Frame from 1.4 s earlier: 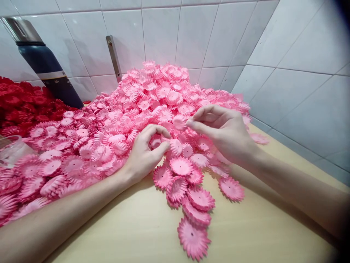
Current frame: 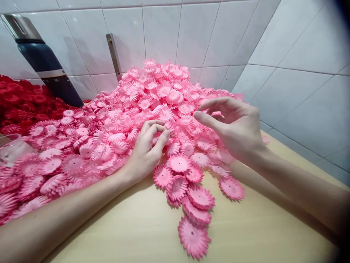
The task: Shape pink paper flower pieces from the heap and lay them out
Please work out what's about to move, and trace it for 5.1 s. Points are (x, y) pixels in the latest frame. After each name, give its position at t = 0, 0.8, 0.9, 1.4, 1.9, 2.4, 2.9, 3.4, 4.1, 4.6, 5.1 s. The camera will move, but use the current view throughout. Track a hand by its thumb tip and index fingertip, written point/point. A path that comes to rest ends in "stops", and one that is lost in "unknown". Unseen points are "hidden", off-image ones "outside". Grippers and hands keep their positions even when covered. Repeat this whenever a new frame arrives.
small pink paper flower stack: (168, 129) (165, 133) (175, 128) (176, 133) (177, 134) (177, 134) (178, 134) (178, 134) (180, 134) (178, 132) (185, 120)
left hand: (169, 132)/(169, 139) (169, 135)/(166, 130) (175, 136)/(172, 138) (178, 138)/(176, 143) (176, 139)/(177, 144) (176, 140)/(178, 144) (178, 140)/(179, 145) (179, 142)/(180, 145) (179, 141)/(181, 146) (174, 137)/(174, 145) (161, 139)/(162, 128)
right hand: (193, 116)/(198, 111) (190, 122)/(199, 116) (184, 131)/(190, 123) (179, 142)/(182, 131) (179, 143)/(180, 133) (181, 141)/(181, 133) (182, 141)/(182, 133) (182, 139)/(182, 132) (183, 138)/(181, 132) (184, 134)/(187, 126) (191, 122)/(197, 116)

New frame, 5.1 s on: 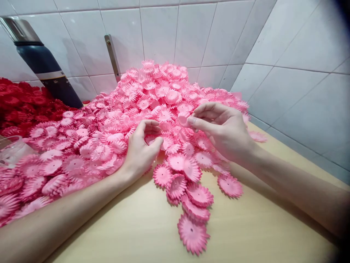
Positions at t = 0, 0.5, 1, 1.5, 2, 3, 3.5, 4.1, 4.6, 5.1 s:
small pink paper flower stack: (184, 121) (159, 126) (162, 126) (163, 124) (162, 126) (162, 126) (166, 124) (161, 127) (161, 128) (160, 123)
left hand: (161, 139)/(162, 128) (164, 128)/(161, 135) (163, 128)/(162, 137) (154, 127)/(157, 133) (157, 130)/(155, 132) (162, 129)/(164, 136) (152, 135)/(147, 145) (163, 129)/(164, 136) (162, 129)/(162, 136) (152, 127)/(153, 134)
right hand: (190, 122)/(195, 117) (164, 128)/(165, 122) (165, 130)/(166, 123) (170, 122)/(170, 116) (168, 124)/(168, 117) (166, 132)/(165, 123) (170, 121)/(173, 115) (166, 129)/(165, 123) (165, 129)/(165, 123) (166, 124)/(169, 119)

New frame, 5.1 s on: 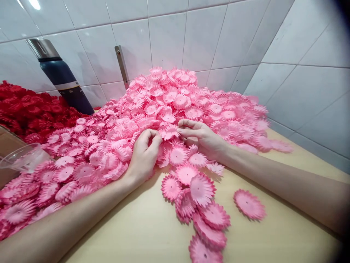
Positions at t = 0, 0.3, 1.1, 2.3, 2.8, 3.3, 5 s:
layered pink paper flower stack: hidden hidden hidden hidden hidden (178, 143) (173, 130)
thick pink paper flower stack: (186, 173) (186, 173) (186, 173) hidden (216, 213) stops
left hand: (160, 135)/(161, 142) (153, 138)/(152, 147) (171, 139)/(171, 144) (166, 136)/(163, 139) (165, 135)/(164, 136) (165, 137)/(171, 133) (176, 145)/(170, 123)

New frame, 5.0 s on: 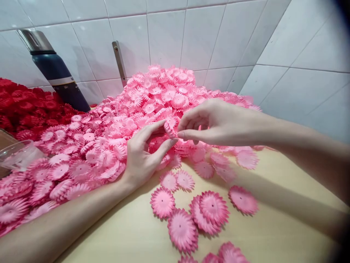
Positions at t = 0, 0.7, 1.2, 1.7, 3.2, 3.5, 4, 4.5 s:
layered pink paper flower stack: (171, 128) (170, 135) (173, 134) (172, 130) (172, 134) stops
left hand: (174, 143)/(168, 121) (176, 144)/(171, 140) (176, 143)/(173, 141) (173, 138)/(171, 139) (172, 137)/(171, 141) (175, 139)/(172, 142) (174, 137)/(174, 144) (174, 140)/(174, 145)

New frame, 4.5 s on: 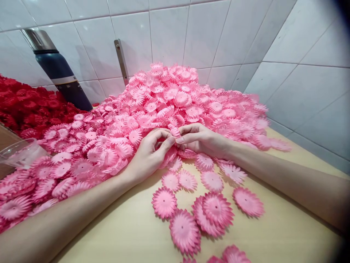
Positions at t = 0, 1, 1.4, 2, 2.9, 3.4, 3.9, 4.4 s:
layered pink paper flower stack: (176, 133) (176, 134) (176, 134) (177, 134) (175, 131) (185, 131) (178, 135) (178, 134)
left hand: (177, 138)/(177, 144) (177, 138)/(176, 145) (178, 140)/(175, 146) (175, 136)/(177, 144) (161, 130)/(163, 138) (154, 127)/(153, 130) (177, 139)/(177, 143) (175, 137)/(176, 142)
right hand: (178, 143)/(178, 138) (178, 142)/(179, 139) (177, 144)/(178, 141) (177, 143)/(178, 141) (182, 136)/(191, 136) (189, 132)/(195, 134) (177, 143)/(182, 137) (177, 142)/(179, 137)

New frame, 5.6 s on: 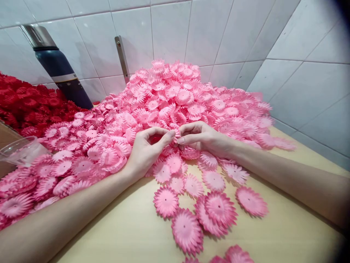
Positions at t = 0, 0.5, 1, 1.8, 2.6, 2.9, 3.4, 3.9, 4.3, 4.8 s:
layered pink paper flower stack: (177, 136) (177, 136) (175, 138) (159, 128) (164, 135) (160, 133) (172, 138) (171, 134) (165, 136) (172, 136)
left hand: (178, 135)/(176, 137) (180, 136)/(175, 141) (174, 136)/(175, 139) (151, 126)/(152, 132) (178, 136)/(172, 139) (170, 127)/(159, 148) (181, 130)/(172, 160) (183, 136)/(161, 154) (174, 134)/(170, 139) (179, 135)/(163, 152)
right hand: (178, 144)/(178, 139) (176, 146)/(177, 143) (176, 143)/(179, 143) (192, 134)/(201, 133) (177, 125)/(184, 141) (180, 123)/(195, 145) (173, 137)/(175, 141) (180, 123)/(197, 135) (193, 105)/(193, 132) (172, 145)/(173, 143)

